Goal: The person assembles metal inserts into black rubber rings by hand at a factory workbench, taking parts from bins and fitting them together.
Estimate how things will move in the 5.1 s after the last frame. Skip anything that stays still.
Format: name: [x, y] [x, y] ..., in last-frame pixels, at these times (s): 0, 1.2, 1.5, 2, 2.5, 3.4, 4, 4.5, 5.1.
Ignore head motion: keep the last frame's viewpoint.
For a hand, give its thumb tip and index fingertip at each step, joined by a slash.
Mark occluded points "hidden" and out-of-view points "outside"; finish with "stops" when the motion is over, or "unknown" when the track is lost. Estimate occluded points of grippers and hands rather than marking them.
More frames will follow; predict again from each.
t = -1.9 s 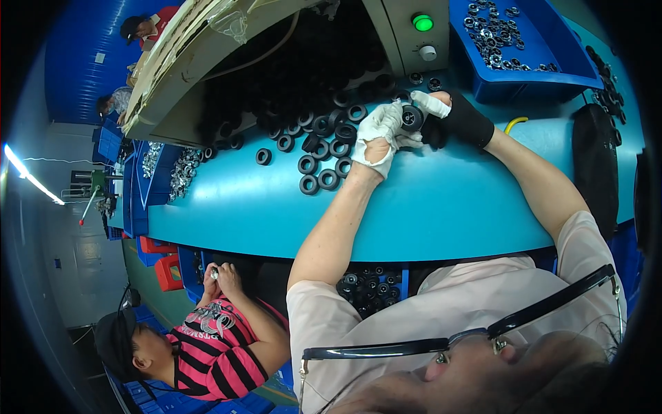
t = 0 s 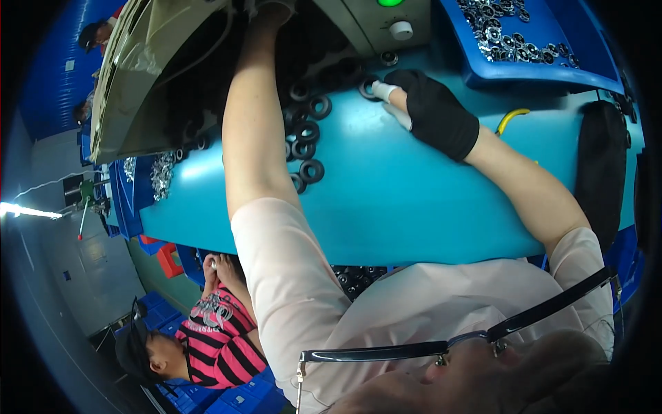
black rubber ring: hidden hidden hidden [288, 35] [372, 100] [377, 105] [390, 111] [399, 112] [396, 103]
shiny metal insert: hidden hidden hidden [397, 93] [398, 90] [390, 106] [390, 116] [391, 112] [391, 107]
left hand: outside outside outside [305, 32]/[300, 25] [368, 106]/[360, 84] [376, 106]/[376, 85] [399, 122]/[383, 101] [378, 109]/[377, 101] [373, 104]/[376, 92]
right hand: [390, 106]/[371, 90] [401, 113]/[386, 91] [402, 110]/[387, 90] [398, 105]/[387, 82] [397, 100]/[388, 74] [391, 116]/[383, 93] [395, 122]/[395, 101] [383, 132]/[390, 104] [382, 122]/[384, 100]

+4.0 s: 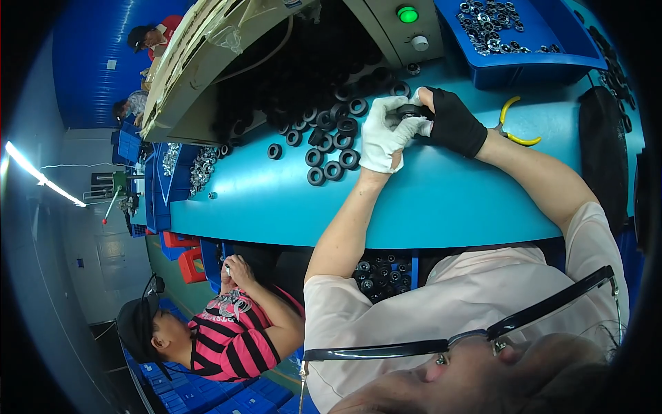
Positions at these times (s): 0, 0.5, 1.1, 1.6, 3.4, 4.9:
left hand: [417, 120]/[404, 104] [400, 109]/[399, 104] [396, 106]/[398, 98] [405, 109]/[396, 103] [387, 96]/[398, 95] [355, 150]/[358, 140]
right hand: [414, 122]/[413, 104] [405, 128]/[409, 106] [403, 120]/[405, 104] [409, 127]/[402, 105] [410, 113]/[402, 91] [421, 78]/[415, 68]

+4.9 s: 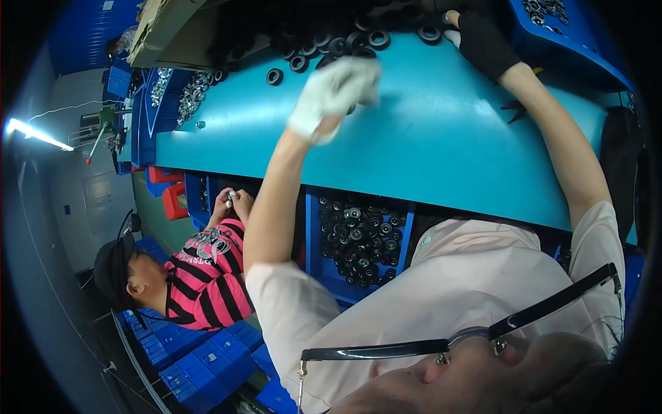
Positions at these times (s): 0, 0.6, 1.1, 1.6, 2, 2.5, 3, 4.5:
black rubber ring: hidden hidden hidden [407, 22] [411, 33] [413, 32] [413, 33] [434, 48]
left hand: [370, 82]/[374, 73] outside outside [403, 22]/[393, 8] [410, 36]/[403, 21] [409, 34]/[403, 19] [409, 33]/[404, 23] [437, 52]/[427, 43]
right hand: [450, 29]/[446, 18] [446, 50]/[435, 32] [423, 40]/[427, 43] [434, 31]/[428, 16] [433, 41]/[430, 20] [433, 41]/[429, 19] [433, 43]/[429, 19] [426, 66]/[439, 44]

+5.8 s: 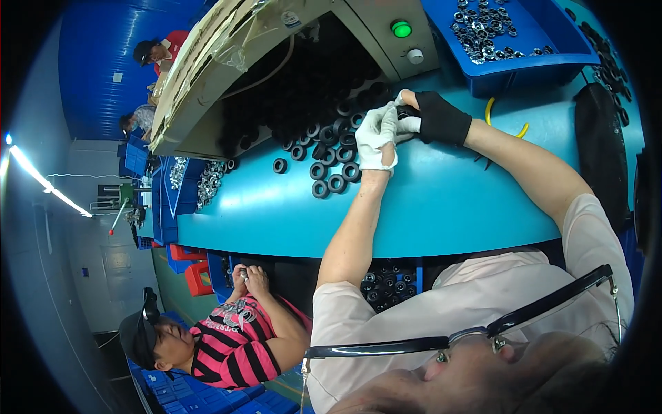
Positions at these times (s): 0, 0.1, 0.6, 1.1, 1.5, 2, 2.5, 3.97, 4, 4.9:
black rubber ring: [407, 112] [406, 113] [404, 109] [397, 113] [398, 112] [394, 111] [395, 114] [399, 107] [399, 107] [394, 102]
left hand: [391, 111]/[394, 109] [389, 111]/[394, 110] [388, 107]/[391, 103] [400, 111]/[392, 112] [399, 110]/[393, 111] [373, 99]/[393, 110] [381, 103]/[393, 111] [387, 108]/[391, 102] [388, 108]/[392, 102] [395, 121]/[361, 85]
right hand: [398, 124]/[401, 112] [398, 123]/[401, 112] [401, 124]/[397, 106] [402, 128]/[392, 102] [405, 124]/[393, 105] [401, 122]/[388, 106] [396, 111]/[390, 104] [401, 111]/[391, 98] [401, 110]/[390, 96] [401, 113]/[388, 87]

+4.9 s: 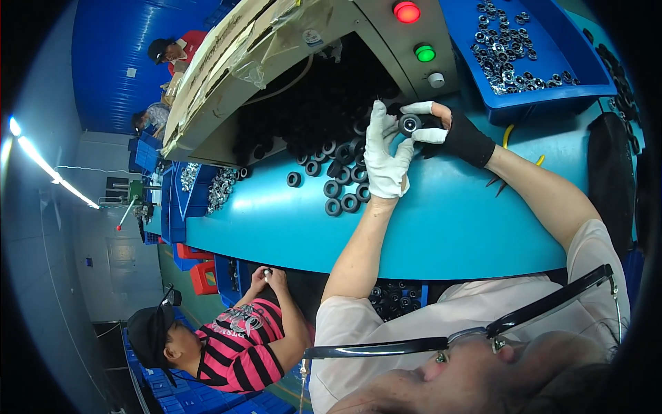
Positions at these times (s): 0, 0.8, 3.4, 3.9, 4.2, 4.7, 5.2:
blue plastic bin of metal inserts: [524, 54] [524, 54] [545, 86] [557, 73] [549, 41] [527, 6] [523, 8]
left hand: [410, 145]/[377, 107] [408, 136]/[399, 111] [490, 82]/[480, 63] [489, 68]/[471, 52] [482, 52]/[465, 40] [494, 60]/[449, 43] [530, 90]/[457, 50]

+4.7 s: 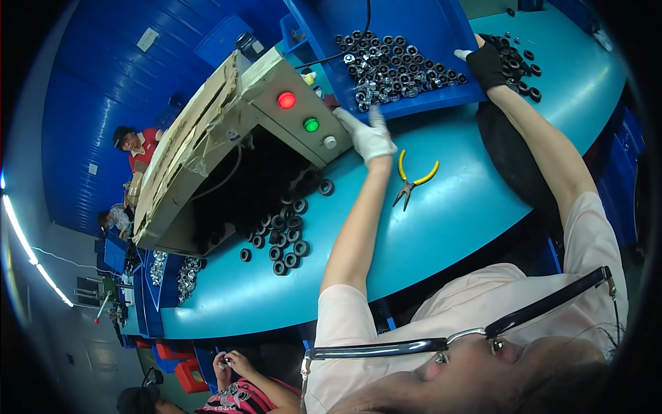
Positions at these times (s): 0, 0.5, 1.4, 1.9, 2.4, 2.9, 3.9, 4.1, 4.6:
blue plastic bin of metal inserts: [393, 47] [388, 51] [390, 58] [391, 63] [385, 64] [381, 46] [374, 39] [373, 38] [385, 49]
left hand: [375, 107]/[340, 109] [413, 115]/[345, 112] [417, 121]/[353, 114] [410, 120]/[355, 113] [411, 122]/[356, 114] [400, 127]/[352, 120] [378, 64]/[348, 59] [391, 73]/[368, 74] [392, 100]/[380, 103]
right hand: [456, 51]/[462, 37] [444, 53]/[456, 43] [453, 83]/[462, 78] [447, 98]/[462, 82] [448, 73]/[460, 55] [442, 73]/[464, 44] [456, 81]/[463, 56] [459, 79]/[465, 60] [456, 74]/[466, 59]

